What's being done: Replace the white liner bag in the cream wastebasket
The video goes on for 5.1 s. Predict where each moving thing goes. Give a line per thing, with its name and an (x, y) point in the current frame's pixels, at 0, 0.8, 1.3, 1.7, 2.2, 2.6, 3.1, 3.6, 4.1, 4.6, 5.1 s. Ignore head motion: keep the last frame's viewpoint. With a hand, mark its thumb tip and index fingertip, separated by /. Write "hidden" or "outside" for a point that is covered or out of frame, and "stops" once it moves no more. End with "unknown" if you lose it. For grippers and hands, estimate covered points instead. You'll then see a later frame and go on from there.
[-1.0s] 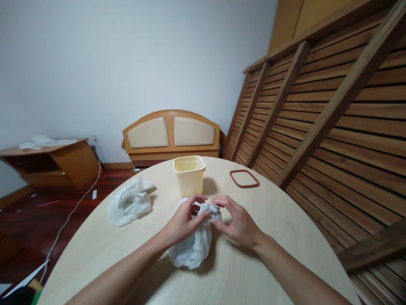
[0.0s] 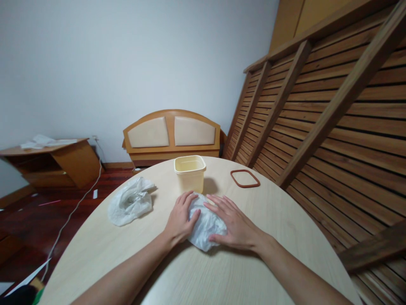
knotted white plastic bag: (205, 223) (210, 224) (216, 226) (217, 228) (220, 233) (221, 232) (219, 234) (219, 221) (217, 216) (249, 201) (259, 194)
left hand: (200, 210)/(199, 198) (211, 238)/(206, 203) (214, 250)/(210, 206) (214, 242)/(209, 202) (210, 239)/(212, 206) (211, 241)/(212, 206) (209, 233)/(211, 208) (212, 237)/(215, 208) (208, 228)/(211, 202) (200, 220)/(203, 212) (200, 220)/(203, 214)
right hand: (209, 243)/(202, 205) (214, 247)/(208, 198) (214, 235)/(211, 194) (218, 212)/(211, 206) (219, 214)/(214, 208) (221, 202)/(219, 204) (214, 252)/(206, 203) (221, 229)/(215, 195) (217, 228)/(214, 195) (245, 203)/(252, 184) (253, 195)/(264, 179)

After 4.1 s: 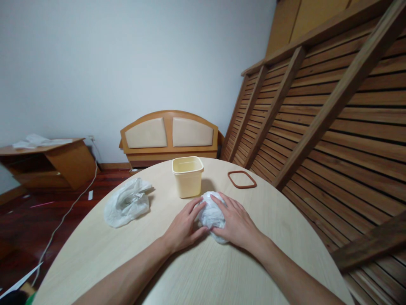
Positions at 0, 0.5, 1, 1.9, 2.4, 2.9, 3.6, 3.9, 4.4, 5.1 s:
knotted white plastic bag: (214, 217) (244, 202) (255, 195) stops
loose white liner bag: (128, 202) (128, 202) (128, 202) (128, 202) (128, 202) (128, 202) (128, 202) (128, 202) (124, 202) (153, 230)
left hand: (205, 228)/(207, 203) (197, 221)/(200, 213) (197, 221)/(200, 215) (196, 221)/(199, 215) (195, 221)/(198, 215) (195, 221)/(198, 214) (193, 221)/(195, 214) (184, 207)/(184, 206) (139, 188)/(137, 181) (163, 201)/(163, 200)
right hand: (213, 228)/(211, 196) (241, 204)/(248, 185) (249, 196)/(259, 180) (246, 196)/(259, 180) (227, 203)/(232, 185) (205, 230)/(205, 207) stops

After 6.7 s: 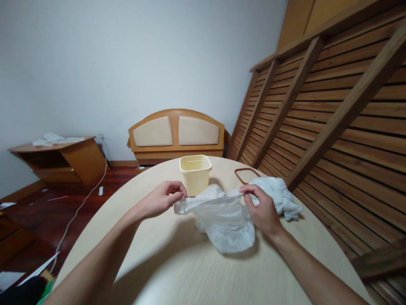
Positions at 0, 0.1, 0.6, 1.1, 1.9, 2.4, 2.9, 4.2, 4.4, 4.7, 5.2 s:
loose white liner bag: (222, 219) (222, 222) (215, 235) (212, 234) (206, 218) (218, 201) (219, 202) (215, 228) stops
left hand: (185, 195)/(185, 199) (190, 198)/(187, 205) (218, 226)/(227, 218) (209, 203)/(210, 206) (173, 176)/(175, 181) (167, 169)/(162, 177) (171, 169)/(162, 166) (196, 219)/(198, 207) (198, 222)/(209, 224) (194, 226)/(206, 233) (213, 221)/(214, 212)
right hand: (246, 193)/(241, 193) (245, 196)/(240, 198) (232, 212)/(229, 214) (233, 206)/(231, 199) (248, 195)/(240, 195) (266, 188)/(260, 192) (271, 179)/(265, 173) (241, 198)/(237, 197) (234, 205)/(232, 199) (232, 207)/(231, 208) (233, 205)/(230, 205)

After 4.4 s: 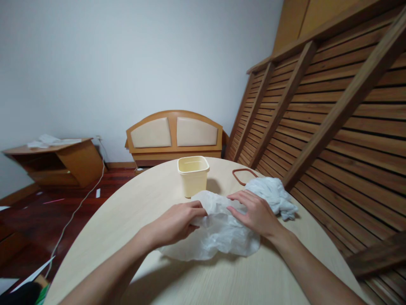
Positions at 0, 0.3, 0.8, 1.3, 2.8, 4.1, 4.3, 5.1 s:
loose white liner bag: (214, 230) (214, 231) (213, 231) (207, 234) (204, 214) (214, 218) (215, 218) (202, 215)
left hand: (194, 224)/(205, 225) (190, 228)/(202, 234) (209, 222)/(210, 214) (201, 220)/(203, 218) (185, 191)/(186, 193) (209, 216)/(213, 219) (209, 210)/(214, 210) (187, 188)/(189, 187)
right hand: (230, 206)/(228, 201) (228, 208)/(228, 209) (229, 206)/(225, 206) (220, 217)/(217, 209) (236, 202)/(231, 201) (219, 215)/(219, 200) (218, 218)/(219, 217) (227, 221)/(223, 196)

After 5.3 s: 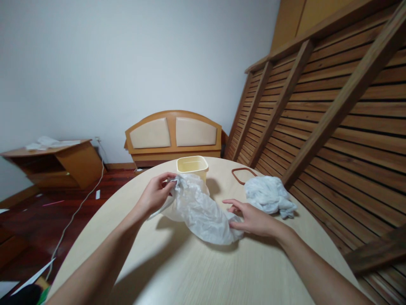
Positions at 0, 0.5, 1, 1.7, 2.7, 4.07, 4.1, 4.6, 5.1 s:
loose white liner bag: (199, 211) (201, 192) (193, 203) (190, 209) (190, 209) (194, 212) (195, 210) (197, 192) (179, 151)
left hand: (181, 181)/(180, 181) (164, 173)/(161, 172) (162, 185)/(163, 184) (159, 187)/(162, 186) (159, 188)/(163, 187) (176, 235)/(183, 197) (176, 231)/(183, 197) (170, 193)/(177, 185) (151, 147)/(145, 144)
right hand: (231, 225)/(222, 202) (246, 187)/(249, 179) (246, 190)/(244, 187) (235, 195)/(233, 195) (231, 205)/(225, 206) (220, 210)/(211, 195) (221, 209)/(211, 195) (232, 197)/(223, 187) (221, 158)/(224, 161)

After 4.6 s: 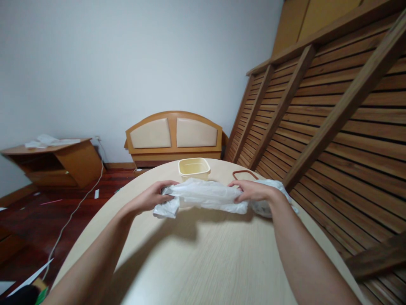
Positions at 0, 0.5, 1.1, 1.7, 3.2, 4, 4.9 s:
loose white liner bag: (202, 196) (186, 155) (165, 153) (171, 156) (207, 178) (210, 181) (214, 191)
cream wastebasket: (194, 174) (194, 174) (190, 178) (197, 185) (206, 201) stops
left hand: (176, 198)/(183, 189) (159, 151)/(153, 147) (143, 150)/(138, 144) (153, 151)/(150, 144) (209, 187)/(205, 164) (198, 171)/(194, 170) (188, 165)/(183, 170)
right hand: (237, 201)/(227, 191) (227, 163)/(230, 166) (198, 174)/(194, 164) (206, 184)/(202, 182) (226, 160)/(223, 161) (231, 173)/(228, 175) (238, 166)/(236, 163)

